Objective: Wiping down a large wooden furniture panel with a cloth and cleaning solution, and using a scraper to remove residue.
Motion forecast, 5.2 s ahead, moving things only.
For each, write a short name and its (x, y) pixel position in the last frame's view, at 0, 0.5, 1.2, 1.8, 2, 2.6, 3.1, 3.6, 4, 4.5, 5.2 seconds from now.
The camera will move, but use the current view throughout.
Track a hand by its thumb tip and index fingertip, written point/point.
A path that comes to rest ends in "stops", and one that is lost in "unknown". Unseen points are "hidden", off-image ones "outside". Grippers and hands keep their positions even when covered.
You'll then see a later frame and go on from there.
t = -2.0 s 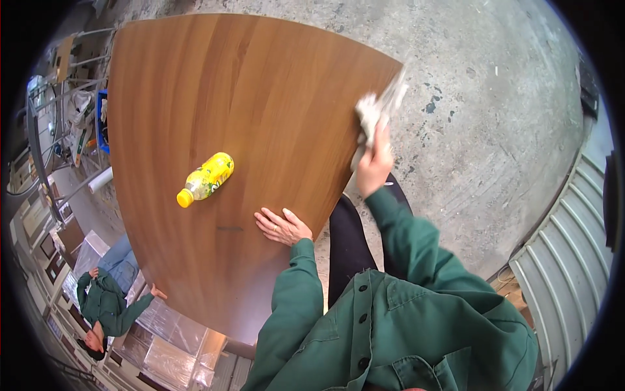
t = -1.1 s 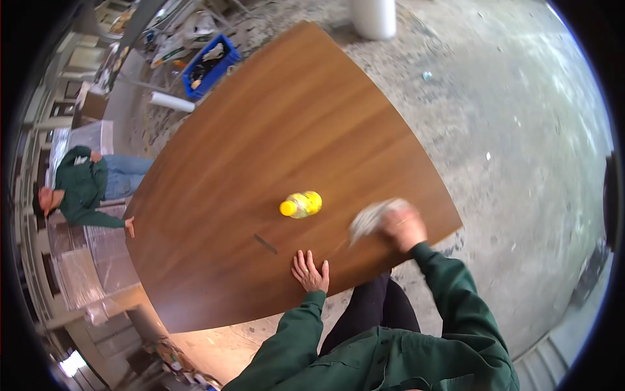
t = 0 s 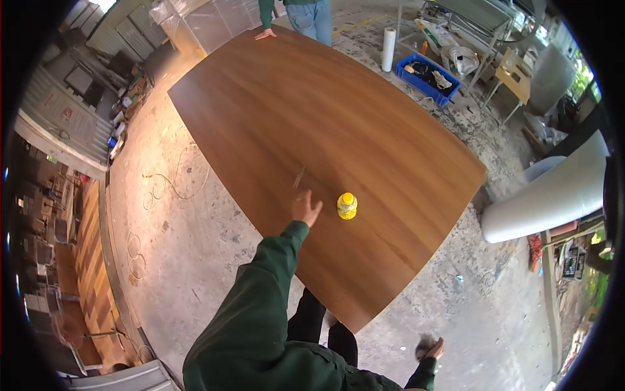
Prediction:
white cleaning cloth: (426, 347) (364, 231) (361, 246) (382, 291) (385, 295) (398, 320) (429, 362) (508, 347) (566, 320) hidden hidden
yellow plastic bottle: (347, 205) (347, 205) (365, 221) (390, 270) (392, 273) (407, 306) (439, 355) (517, 334) (571, 303) hidden hidden
metal scraper blade: (299, 177) (299, 177) (316, 183) (295, 229) (295, 228) (281, 231) (276, 245) (331, 253) (438, 162) hidden hidden
left hand: (320, 204)/(309, 190) (310, 182)/(303, 182) (315, 195)/(313, 187) (298, 236)/(292, 234) (295, 234)/(289, 235) (286, 238)/(280, 240) (281, 245)/(283, 249) (330, 261)/(330, 259) (435, 171)/(433, 175) (599, 134)/(595, 134) unknown
right hand: (444, 336)/(433, 339) (373, 217)/(384, 202) (373, 229)/(385, 224) (396, 276)/(410, 273) (401, 281)/(413, 278) (419, 311)/(424, 309) (445, 361)/(450, 360) (465, 380)/(468, 378) (580, 308)/(582, 306) unknown

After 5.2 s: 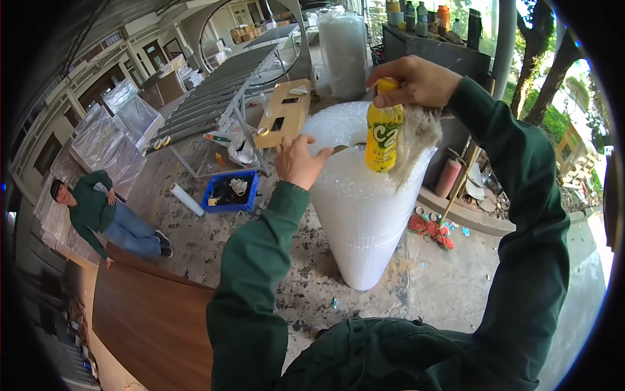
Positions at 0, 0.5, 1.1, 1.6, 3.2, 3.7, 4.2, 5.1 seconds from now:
white cleaning cloth: (416, 139) (501, 219) (406, 289) (416, 300) (317, 337) (301, 306) (290, 295) (280, 286)
metal scraper blade: (334, 150) (323, 159) (323, 159) (323, 159) hidden hidden hidden hidden
large wooden panel: (151, 327) (151, 327) (151, 327) (151, 327) (151, 327) (151, 327) (168, 340) (169, 341)
left hand: (325, 152)/(311, 148) (302, 296)/(299, 298) (330, 334)/(325, 337) (335, 356)/(330, 360) outside outside outside outside
right hand: (378, 102)/(374, 89) (481, 191)/(465, 178) (402, 284)/(409, 286) (410, 291)/(416, 292) (300, 331)/(305, 332) (292, 303)/(295, 301) (282, 293)/(287, 290) (273, 281)/(276, 274)

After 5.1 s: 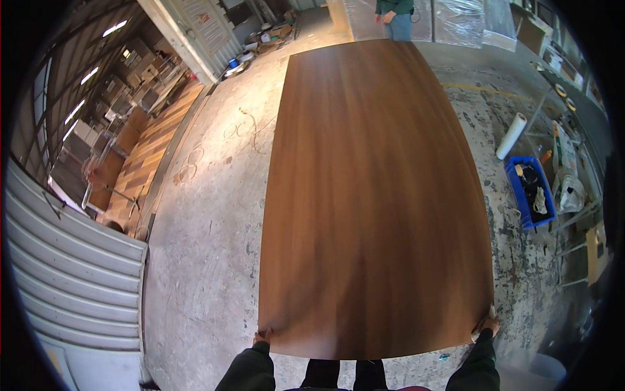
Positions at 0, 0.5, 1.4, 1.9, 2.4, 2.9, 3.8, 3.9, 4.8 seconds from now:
white cleaning cloth: (482, 325) (487, 323) (482, 328) (464, 339) (403, 356) (399, 350) (357, 359) (359, 360) hidden
large wooden panel: (371, 186) (367, 187) (360, 193) (361, 207) (351, 200) (307, 193) (213, 207) (214, 206) (419, 142)
left hand: (272, 330)/(260, 333) (274, 333)/(266, 333) (260, 323)/(257, 333) (242, 315)/(240, 325) (234, 300)/(230, 311) (201, 320)/(203, 322) (57, 318)/(51, 291) (51, 321)/(45, 293) unknown
right hand: (489, 317)/(495, 317) (493, 319)/(498, 315) (487, 322)/(494, 322) (469, 333)/(481, 329) (410, 348)/(409, 354) (406, 341)/(403, 343) (371, 349)/(354, 351) (373, 348)/(356, 351) unknown

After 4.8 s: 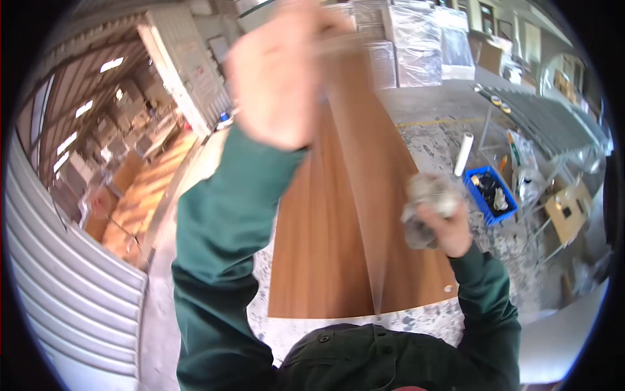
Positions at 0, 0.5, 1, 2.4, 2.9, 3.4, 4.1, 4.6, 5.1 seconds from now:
white cleaning cloth: (428, 205) (576, 177) hidden (452, 320) (450, 336) (442, 344) (453, 286) (448, 295) (425, 321)
large wooden panel: (361, 156) (443, 153) (446, 160) (349, 228) (342, 213) (360, 210) stops
left hand: (334, 29)/(344, 40) (345, 223)/(347, 215) (370, 278)/(375, 277) (273, 332)/(285, 331) (261, 338)/(270, 334) (258, 301)/(257, 314) (443, 300)/(449, 291) (449, 303)/(448, 299) (429, 328)/(425, 322)
right hand: (421, 218)/(420, 186) (542, 172)/(545, 151) (588, 171)/(589, 160) (456, 300)/(453, 304) (461, 321)/(459, 322) (444, 326)/(444, 329) (469, 285)/(469, 280) unknown

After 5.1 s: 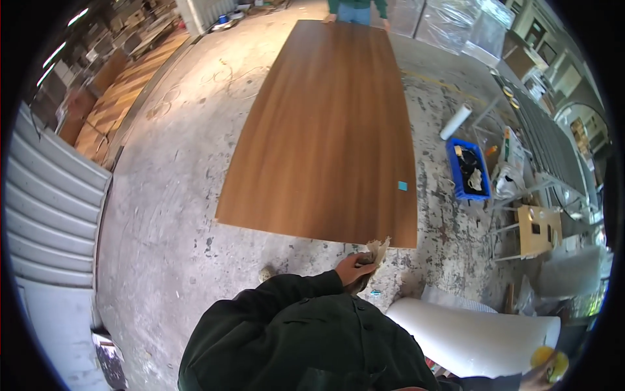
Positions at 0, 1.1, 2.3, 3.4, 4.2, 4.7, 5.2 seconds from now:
white cleaning cloth: (371, 258) hidden (192, 191) (253, 234) (247, 215) (204, 278) (190, 270)
yellow plastic bottle: hidden (300, 149) (286, 102) stops
left hand: (373, 266)/(371, 259) (164, 242)/(168, 243) (193, 196)/(202, 185) (254, 234)/(259, 232) (255, 211)/(252, 212) (200, 262)/(202, 267) (187, 257)/(187, 261)

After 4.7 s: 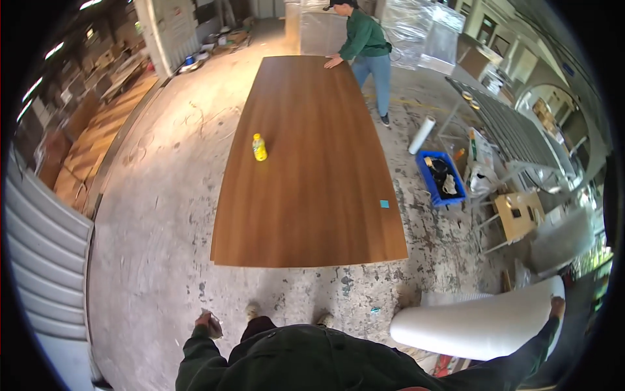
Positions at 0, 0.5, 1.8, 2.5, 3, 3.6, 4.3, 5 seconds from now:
white cleaning cloth: (213, 326) (196, 320) (168, 178) (268, 178) (266, 180) stops
metal scraper blade: hidden hidden (238, 257) (229, 276) (233, 271) (234, 266) (234, 271) (236, 259)
left hand: (206, 310)/(209, 316) (191, 308)/(191, 312) (175, 175)/(176, 174) (263, 181)/(269, 176) stops
right hand: (555, 301)/(555, 299) (499, 271)/(503, 256) (232, 259)/(234, 260) (225, 276)/(229, 279) (225, 276)/(232, 274) (223, 270)/(232, 268) (225, 274)/(233, 274) (226, 260)/(234, 261)

